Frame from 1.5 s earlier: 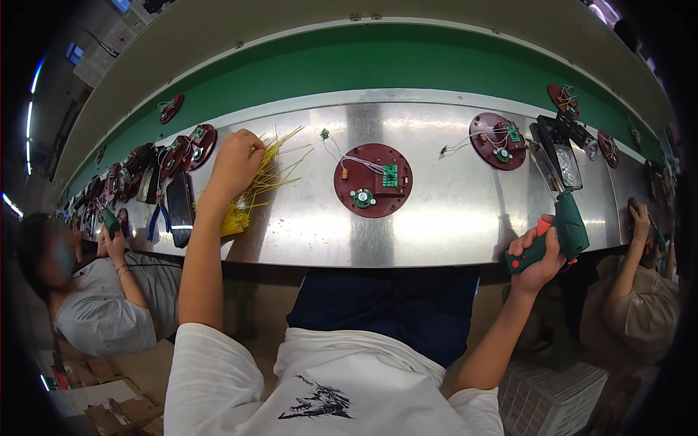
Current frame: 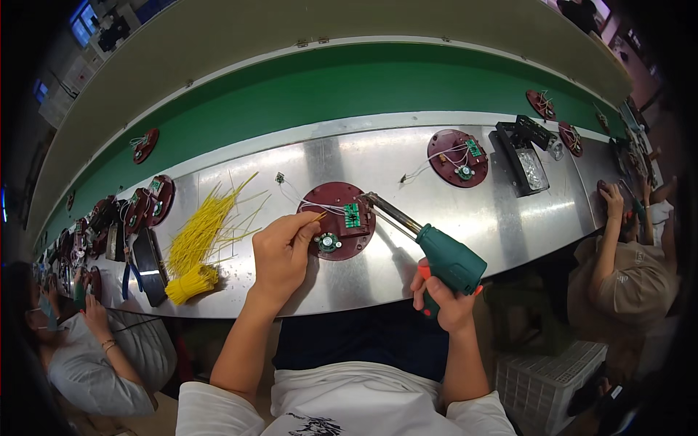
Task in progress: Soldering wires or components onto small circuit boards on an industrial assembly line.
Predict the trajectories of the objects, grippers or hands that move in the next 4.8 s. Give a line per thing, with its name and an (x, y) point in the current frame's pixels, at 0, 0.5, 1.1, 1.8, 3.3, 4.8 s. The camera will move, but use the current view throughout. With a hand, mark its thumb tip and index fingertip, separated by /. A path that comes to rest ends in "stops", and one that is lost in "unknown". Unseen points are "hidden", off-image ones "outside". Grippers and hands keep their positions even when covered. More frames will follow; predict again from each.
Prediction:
green soldering gun: (445, 257) (451, 280) (443, 265) (448, 265) (459, 262) (457, 256)
pair of thin yellow wires: (320, 217) (337, 221) (341, 216) (344, 215) (339, 222) (347, 214)
left hand: (314, 224)/(317, 215) (325, 225)/(326, 219) (331, 220)/(330, 217) (333, 221)/(333, 216) (332, 228)/(326, 205) (330, 225)/(333, 219)
right hand: (428, 280)/(422, 261) (430, 301)/(427, 269) (425, 295)/(421, 263) (430, 294)/(425, 262) (439, 286)/(438, 250) (440, 283)/(432, 252)

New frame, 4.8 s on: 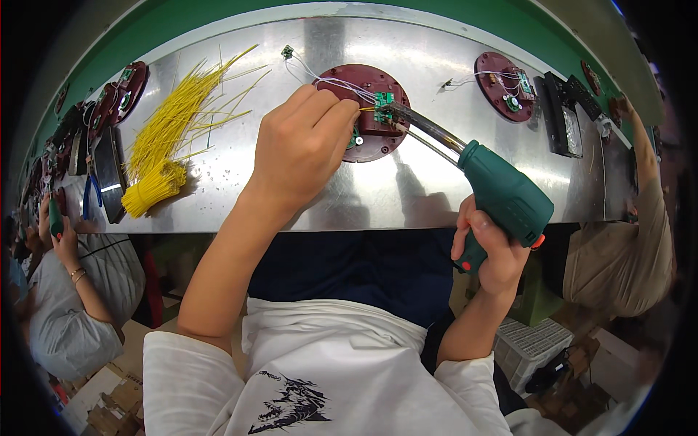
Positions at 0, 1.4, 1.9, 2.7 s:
green soldering gun: (502, 194) (534, 164) (527, 163) (546, 172)
round maroon base with circuit board: (361, 112) (362, 120) outside outside
pair of thin yellow wires: (365, 110) (344, 117) (371, 41) outside
round maroon base with circuit board: (156, 4) (156, 4) outside outside
left hand: (347, 118)/(353, 110) (364, 128)/(366, 98) outside outside
right hand: (477, 221)/(471, 180) (525, 167)/(502, 159) (516, 162)/(495, 154) (537, 169)/(518, 159)

